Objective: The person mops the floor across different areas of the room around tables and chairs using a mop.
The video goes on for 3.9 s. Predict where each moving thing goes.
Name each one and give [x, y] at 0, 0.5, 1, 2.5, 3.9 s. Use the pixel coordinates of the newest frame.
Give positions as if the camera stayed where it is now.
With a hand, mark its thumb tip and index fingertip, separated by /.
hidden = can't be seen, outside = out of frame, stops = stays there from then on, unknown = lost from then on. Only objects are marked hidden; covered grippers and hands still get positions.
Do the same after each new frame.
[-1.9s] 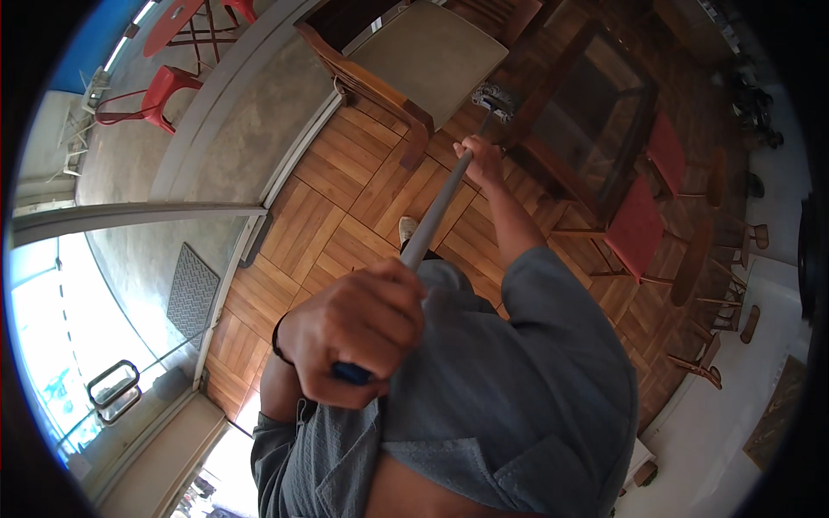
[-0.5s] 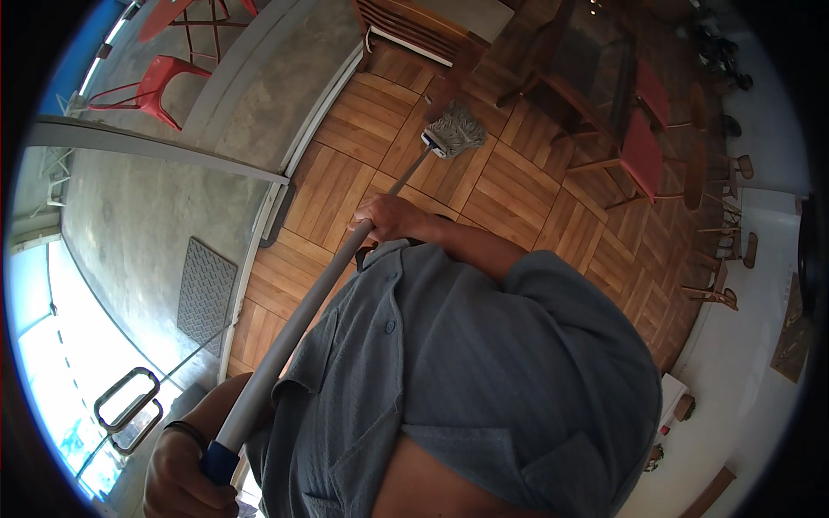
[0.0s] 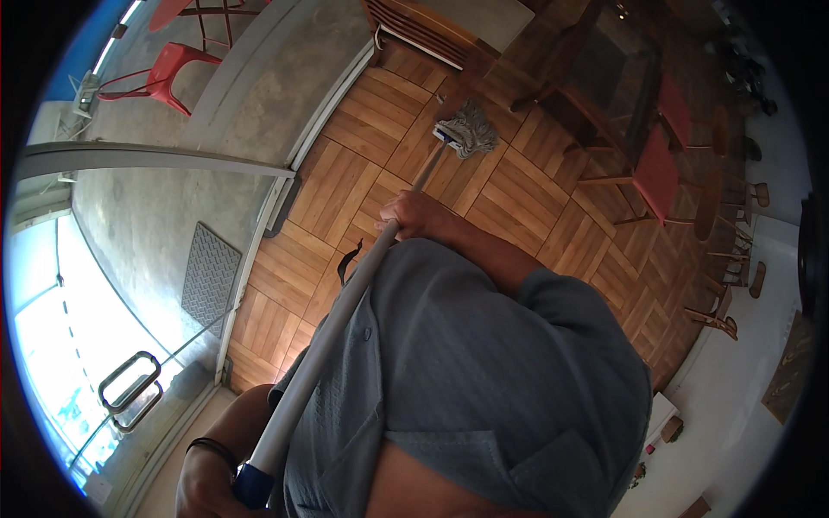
string mop with gray pole and blue grip: [395, 223] [436, 211] [322, 278] [230, 229] [316, 153]
left hand: outside outside outside/[150, 503] [126, 398]/[136, 397] [271, 256]/[262, 248]
right hand: [379, 224]/[399, 223] [413, 221]/[428, 221] [338, 262]/[347, 256] [281, 197]/[289, 193] [333, 146]/[340, 135]

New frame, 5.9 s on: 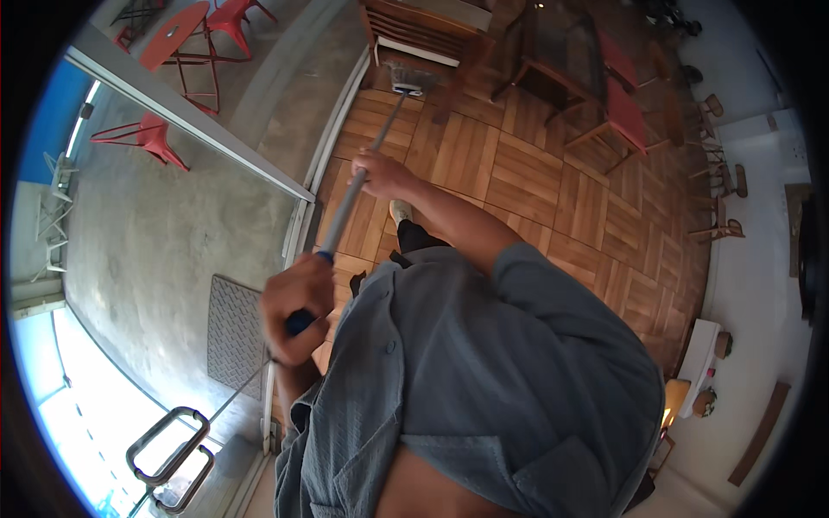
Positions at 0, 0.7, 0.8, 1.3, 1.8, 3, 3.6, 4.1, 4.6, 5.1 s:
string mop with gray pole and blue grip: [361, 175] [438, 297] [473, 300] [566, 261] [622, 198] [610, 287] [619, 185] [610, 172] [599, 259] [609, 168]
left hand: [324, 327]/[314, 316] outside outside [579, 497]/[553, 489] [708, 366]/[697, 360] [676, 468]/[656, 473] [701, 311]/[689, 316] [687, 296]/[674, 300] [691, 463]/[663, 466] [698, 291]/[681, 294]
right hand: [352, 183]/[362, 174] [394, 279]/[399, 269] [416, 279]/[421, 269] [504, 256]/[507, 252] [547, 189]/[549, 191] [543, 287]/[549, 281] [556, 189]/[560, 189] [548, 172]/[555, 175] [532, 268]/[535, 265] [548, 169]/[551, 171]

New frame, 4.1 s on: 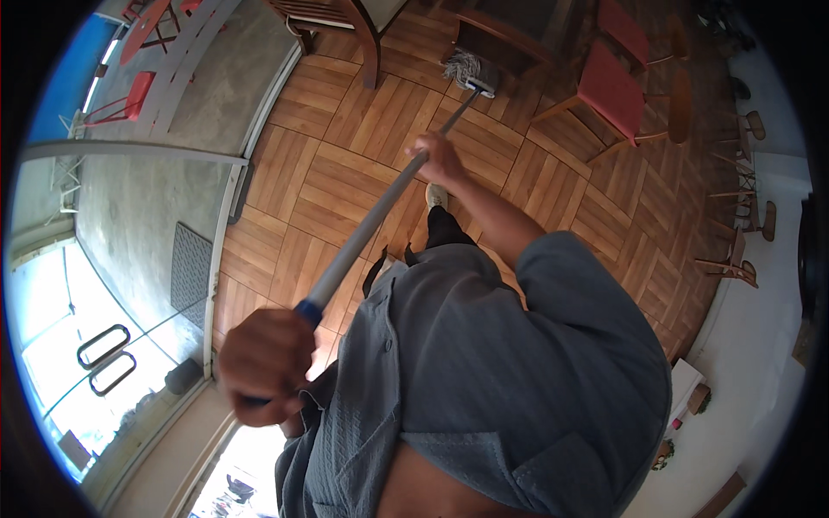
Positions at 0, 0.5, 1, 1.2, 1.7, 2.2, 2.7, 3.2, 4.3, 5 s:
string mop with gray pole and blue grip: [422, 157] [335, 281] [415, 150] [461, 100] [448, 125] [372, 299] [439, 327] [575, 286] [518, 420] [601, 291]
left hand: [295, 405]/[282, 390] outside/[223, 514] [305, 415]/[293, 392] [397, 280]/[382, 266] [341, 345]/[341, 333] outside/[231, 508] outside [504, 504]/[483, 491] outside [579, 443]/[573, 434]
right hand: [409, 150]/[424, 154] [336, 263]/[344, 260] [407, 146]/[418, 149] [449, 107]/[455, 107] [437, 134]/[445, 128] [371, 275]/[378, 268] [426, 296]/[432, 293] [532, 254]/[539, 256] [483, 386]/[496, 379] [567, 262]/[577, 262]

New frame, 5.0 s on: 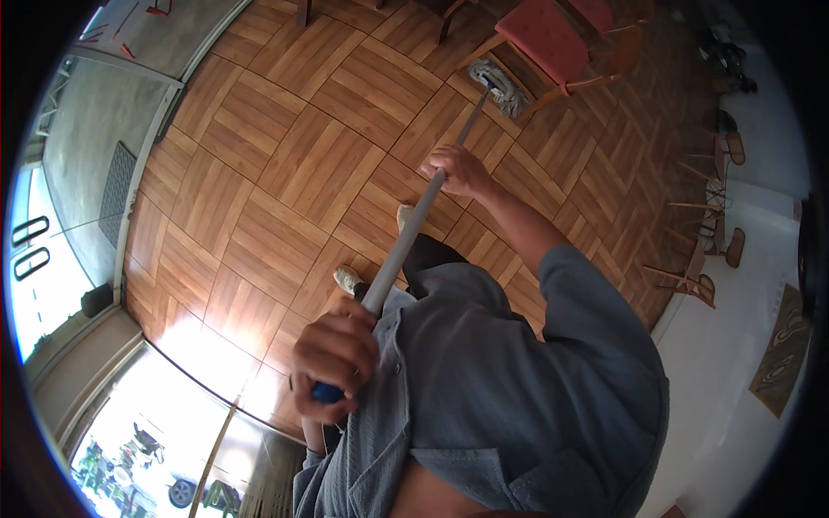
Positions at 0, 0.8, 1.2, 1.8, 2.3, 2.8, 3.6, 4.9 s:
string mop with gray pole and blue grip: [440, 177] [372, 242] [306, 346] [383, 246] [434, 193] [383, 229] [358, 295] [375, 254]
left hand: [353, 406]/[349, 387] [288, 404]/[303, 398] [236, 512]/[250, 504] [319, 399]/[323, 393] [396, 255]/[403, 269] [274, 381]/[304, 382] [261, 443]/[282, 450] [301, 395]/[302, 371]
right hand: [426, 170]/[443, 173] [389, 219]/[402, 217] [311, 330]/[325, 325] [409, 225]/[419, 221] [433, 230]/[430, 217] [414, 222]/[413, 207] [371, 283]/[376, 276] [382, 245]/[385, 232]

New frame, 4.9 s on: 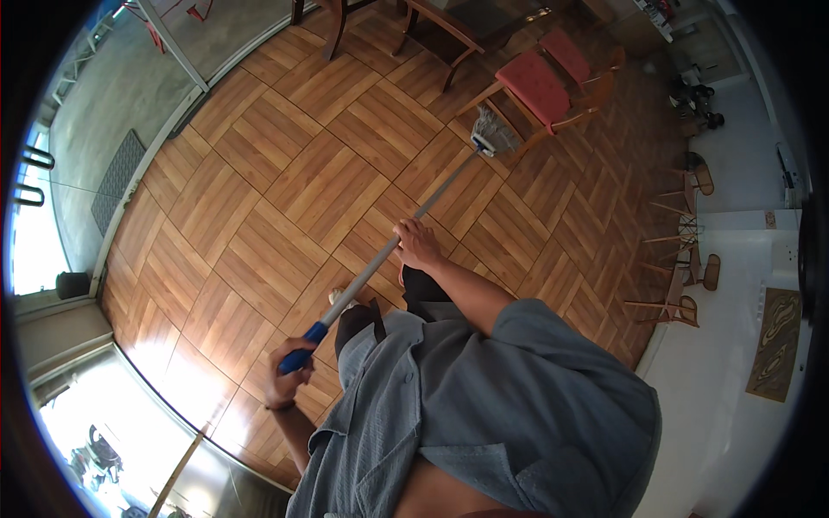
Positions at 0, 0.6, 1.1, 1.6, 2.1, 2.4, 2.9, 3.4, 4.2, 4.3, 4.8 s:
string mop with gray pole and blue grip: [399, 237] [402, 236] [511, 225] [567, 240] [590, 281] [625, 276] [654, 257] [671, 260] [679, 265] [682, 259] [690, 205]
left hand: [310, 371]/[312, 347] [243, 470]/[230, 432] outside/[552, 503] [690, 439]/[673, 433] [679, 450]/[666, 446] [719, 414]/[704, 415] [757, 396]/[744, 401] [752, 372]/[742, 368] [740, 334]/[735, 331] [742, 333]/[736, 331] [754, 272]/[746, 274]
right hand: [397, 245]/[401, 232] [386, 229]/[395, 221] [437, 226]/[446, 220] [474, 232]/[480, 228] [501, 264]/[499, 258] [530, 261]/[530, 255] [595, 268]/[590, 262] [617, 271]/[614, 265] [623, 269]/[621, 266] [628, 264]/[629, 258] [643, 213]/[644, 207]

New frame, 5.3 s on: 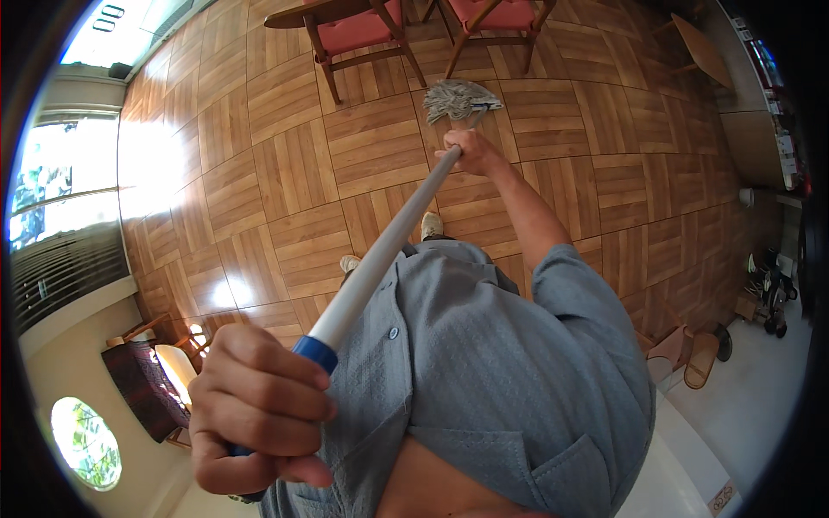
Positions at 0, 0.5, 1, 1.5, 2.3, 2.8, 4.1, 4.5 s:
string mop with gray pole and blue grip: [453, 154] [513, 163] [375, 201] [207, 305] [266, 303] [448, 211] [268, 369] [266, 412]
left hand: [337, 475]/[268, 453] [421, 369]/[413, 348] [244, 454]/[233, 419] outside/[177, 505] outside [294, 477]/[266, 451] outside outside
right hand: [438, 151]/[457, 150] [507, 146]/[520, 154] [414, 164]/[429, 173] [249, 268]/[262, 266] [292, 283]/[298, 281] [437, 186]/[453, 187] [289, 312]/[300, 311] [283, 362]/[290, 356]

